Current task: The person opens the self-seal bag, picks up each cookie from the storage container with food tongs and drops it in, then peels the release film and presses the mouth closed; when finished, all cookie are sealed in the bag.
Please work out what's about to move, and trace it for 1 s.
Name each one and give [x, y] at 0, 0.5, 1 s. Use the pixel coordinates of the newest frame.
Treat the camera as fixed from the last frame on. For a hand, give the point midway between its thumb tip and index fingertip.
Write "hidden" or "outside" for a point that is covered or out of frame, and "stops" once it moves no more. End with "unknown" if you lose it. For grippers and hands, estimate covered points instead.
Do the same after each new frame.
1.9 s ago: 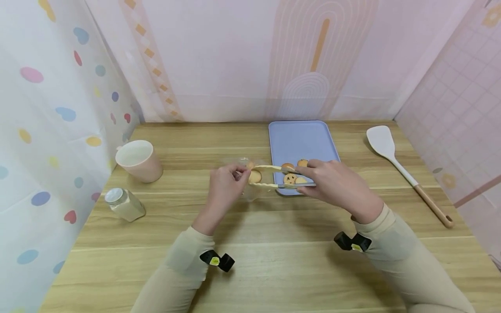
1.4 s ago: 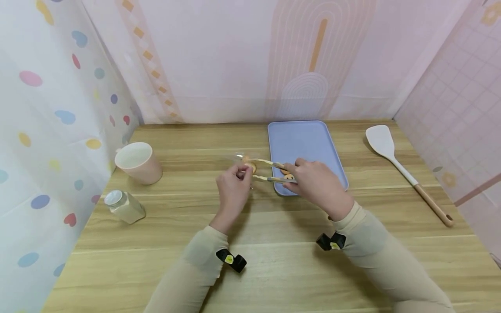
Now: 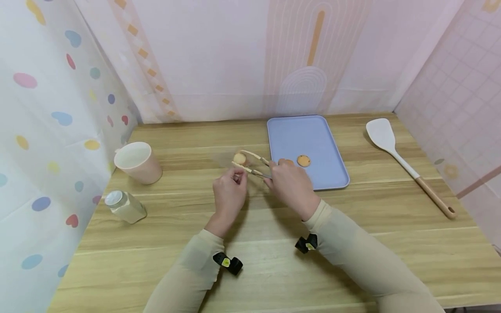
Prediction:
cream-tipped metal food tongs: [259, 166] [258, 170] [273, 182]
right hand: [258, 174] [257, 179] [272, 187]

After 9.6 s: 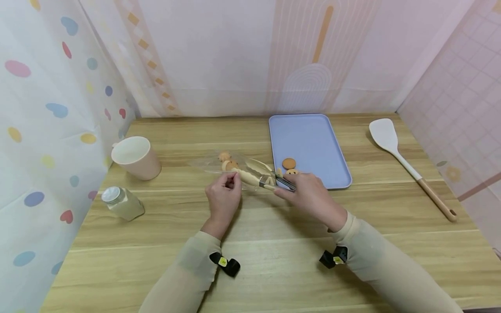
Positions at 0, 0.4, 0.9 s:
cream-tipped metal food tongs: [265, 178] [274, 183] [290, 188]
right hand: [266, 182] [274, 188] [293, 193]

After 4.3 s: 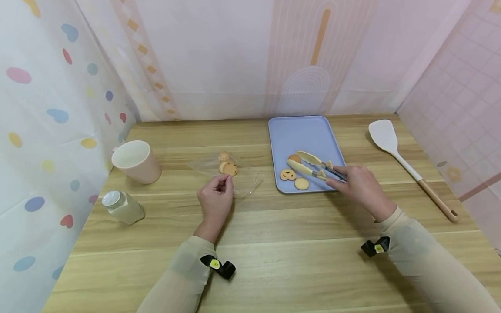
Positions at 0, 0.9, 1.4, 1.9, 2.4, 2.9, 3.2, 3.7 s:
cream-tipped metal food tongs: [318, 169] [318, 170] [315, 173] [299, 181] [280, 191] [272, 189] [269, 186] [261, 184]
brown round cookie: [294, 158] [294, 157] [288, 159] [270, 167] [250, 181] [242, 180] [241, 177] [234, 173]
right hand: [317, 174] [317, 175] [314, 178] [301, 186] [283, 196] [274, 193] [270, 191] [261, 188]

